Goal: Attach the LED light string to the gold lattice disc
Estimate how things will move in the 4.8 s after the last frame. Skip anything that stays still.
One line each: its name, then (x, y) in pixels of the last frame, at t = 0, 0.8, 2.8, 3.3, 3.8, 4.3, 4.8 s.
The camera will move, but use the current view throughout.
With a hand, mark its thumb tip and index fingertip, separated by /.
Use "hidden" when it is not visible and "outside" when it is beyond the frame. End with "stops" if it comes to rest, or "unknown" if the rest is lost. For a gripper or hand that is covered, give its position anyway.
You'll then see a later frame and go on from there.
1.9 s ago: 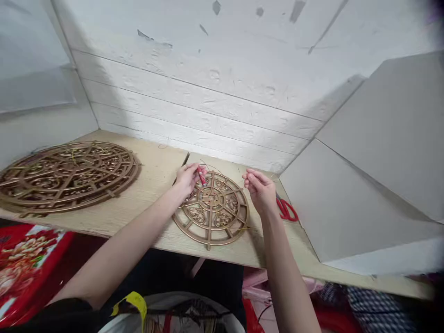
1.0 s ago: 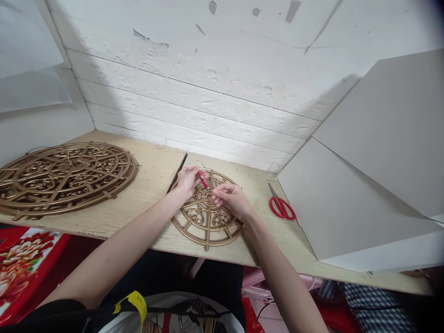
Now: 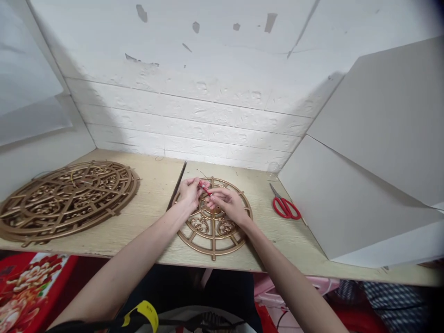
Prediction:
thin LED light string wire: (209, 194) (213, 180) (245, 221) stops

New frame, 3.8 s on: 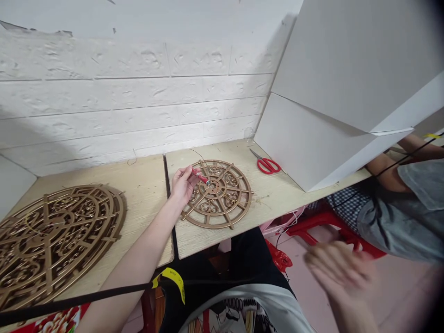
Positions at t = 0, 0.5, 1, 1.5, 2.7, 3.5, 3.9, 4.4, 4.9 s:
thin LED light string wire: (257, 197) (257, 197) (257, 197) (243, 187) (226, 174) (256, 161) (237, 163) (211, 175) (209, 176)
right hand: (324, 243)/(313, 271) (238, 275)/(248, 303) (245, 208)/(244, 202) (247, 191)/(244, 189) (229, 178)/(227, 178) (264, 161)/(263, 161) (237, 167)/(235, 168) (209, 180)/(209, 184) (210, 179)/(205, 176)

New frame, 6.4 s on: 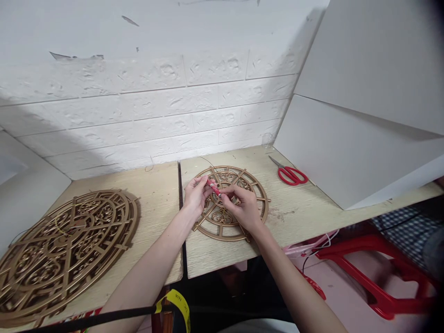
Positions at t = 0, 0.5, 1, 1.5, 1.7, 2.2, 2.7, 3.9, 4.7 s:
thin LED light string wire: (220, 193) (220, 193) (220, 193) (219, 194) (220, 194) (221, 193) (307, 202) (227, 195) (221, 200)
right hand: (224, 195)/(219, 194) (224, 195)/(218, 193) (224, 196)/(218, 194) (223, 196)/(218, 194) (223, 196)/(218, 194) (226, 193)/(221, 191) (325, 199)/(323, 195) (230, 196)/(227, 194) (223, 201)/(222, 202)

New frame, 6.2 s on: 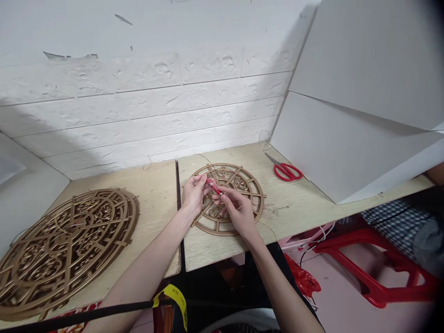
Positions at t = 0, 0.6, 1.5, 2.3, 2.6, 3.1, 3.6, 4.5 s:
small red battery: (215, 188) (214, 189) (214, 189) (214, 190) (214, 190) (211, 187) (201, 182) (201, 184)
thin LED light string wire: (220, 193) (219, 195) (219, 196) (219, 196) (219, 196) (222, 194) (269, 213) (261, 234)
left hand: (207, 175)/(204, 177) (209, 174)/(207, 177) (208, 175)/(206, 176) (208, 174)/(205, 177) (208, 174)/(205, 177) (205, 173)/(202, 176) (194, 167)/(191, 171) (195, 168)/(191, 173)
right hand: (221, 195)/(216, 187) (220, 197)/(214, 190) (220, 198)/(215, 191) (219, 199)/(215, 191) (219, 199)/(215, 191) (227, 200)/(222, 192) (284, 228)/(277, 219) (274, 248)/(268, 237)

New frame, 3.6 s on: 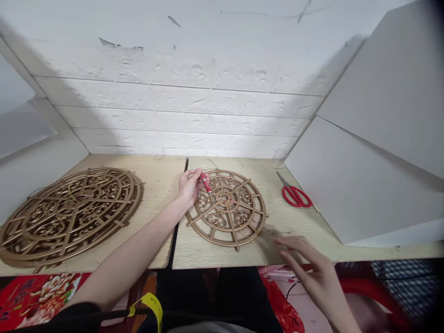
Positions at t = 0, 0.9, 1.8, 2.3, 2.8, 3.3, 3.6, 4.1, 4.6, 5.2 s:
thin LED light string wire: (267, 233) (254, 252) (223, 180) (215, 190) (214, 190) (210, 190) (211, 190) stops
right hand: (280, 253)/(275, 241) (265, 270)/(261, 257) (224, 182)/(221, 178) (216, 191)/(216, 192) (212, 192)/(216, 194) (211, 195)/(206, 190) (211, 195)/(206, 188) (214, 192)/(209, 185) stops

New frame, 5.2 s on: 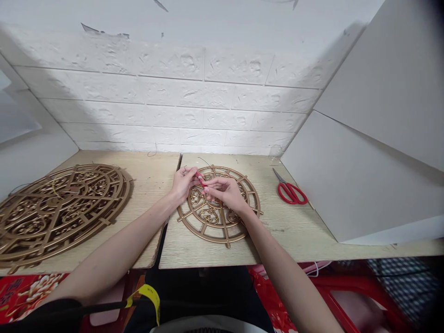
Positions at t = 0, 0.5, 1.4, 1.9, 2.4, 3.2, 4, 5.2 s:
thin LED light string wire: (205, 187) (206, 187) (204, 188) (204, 187) (206, 186) (233, 171) (222, 193) (222, 194)
right hand: (204, 190)/(202, 184) (204, 190)/(202, 183) (204, 192)/(201, 185) (204, 191)/(202, 185) (205, 191)/(203, 188) (233, 169)/(231, 171) (220, 196)/(223, 196) (226, 195)/(222, 195)

